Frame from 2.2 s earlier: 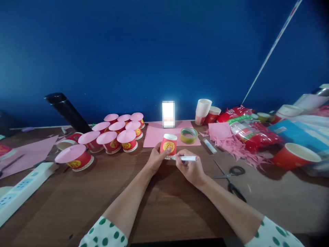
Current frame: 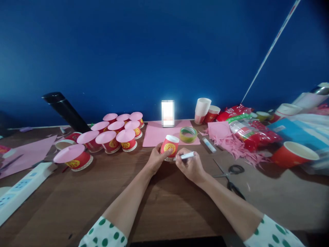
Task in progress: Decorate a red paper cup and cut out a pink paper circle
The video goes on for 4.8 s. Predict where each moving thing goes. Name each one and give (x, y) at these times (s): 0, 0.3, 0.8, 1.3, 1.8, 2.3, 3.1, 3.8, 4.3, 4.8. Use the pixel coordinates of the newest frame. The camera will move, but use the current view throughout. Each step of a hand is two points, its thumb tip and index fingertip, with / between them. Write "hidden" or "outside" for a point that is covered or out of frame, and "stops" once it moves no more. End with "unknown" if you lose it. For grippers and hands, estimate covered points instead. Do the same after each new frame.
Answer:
red paper cup with gold emblem: (170, 147) (169, 146) (170, 146) (170, 146) (170, 147) (170, 147) (167, 142) (161, 140) stops
white marker pen: (185, 156) (185, 155) (186, 155) (187, 155) (189, 154) (186, 155) (187, 157) (186, 154) (180, 156) (176, 157)
left hand: (172, 150)/(170, 144) (170, 149)/(169, 144) (170, 149)/(169, 145) (170, 149)/(170, 145) (170, 149)/(170, 145) (171, 149)/(170, 145) (162, 141)/(164, 138) (153, 139)/(161, 138) stops
right hand: (177, 156)/(178, 159) (177, 156)/(178, 159) (178, 155)/(178, 158) (180, 153)/(180, 158) (181, 153)/(181, 158) (179, 154)/(179, 158) (182, 151)/(177, 142) (182, 151)/(178, 144) (178, 157)/(174, 149) (176, 158)/(171, 149)

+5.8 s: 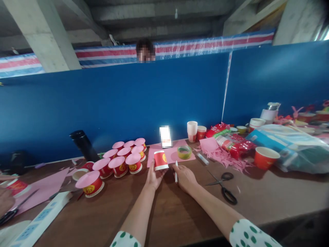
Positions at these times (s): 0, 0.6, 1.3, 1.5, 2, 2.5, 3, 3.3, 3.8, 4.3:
white marker pen: (176, 173) (177, 174) (176, 174) (177, 174) (177, 173) (179, 173) (182, 172) (222, 185) (234, 179) (242, 173)
black-handled scissors: (223, 184) (223, 184) (223, 184) (223, 184) (223, 184) (223, 184) (223, 184) (223, 184) (223, 175) (232, 169)

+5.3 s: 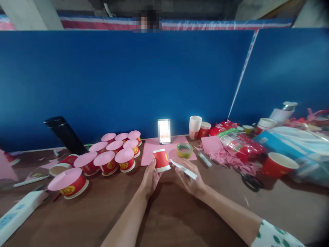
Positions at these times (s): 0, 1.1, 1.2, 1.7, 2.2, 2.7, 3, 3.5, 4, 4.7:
red paper cup with gold emblem: (161, 160) (165, 162) (165, 163) (165, 162) (166, 163) stops
left hand: (155, 159)/(159, 155) (162, 161)/(165, 158) (162, 161)/(164, 158) (163, 160)/(166, 159) (165, 162)/(166, 160) (165, 163)/(167, 160) stops
right hand: (178, 169)/(172, 163) (181, 170)/(180, 167) (182, 170)/(180, 167) (180, 172)/(179, 170) (178, 176)/(176, 174) (177, 176)/(176, 175) (177, 176)/(176, 175) (177, 175)/(176, 175) stops

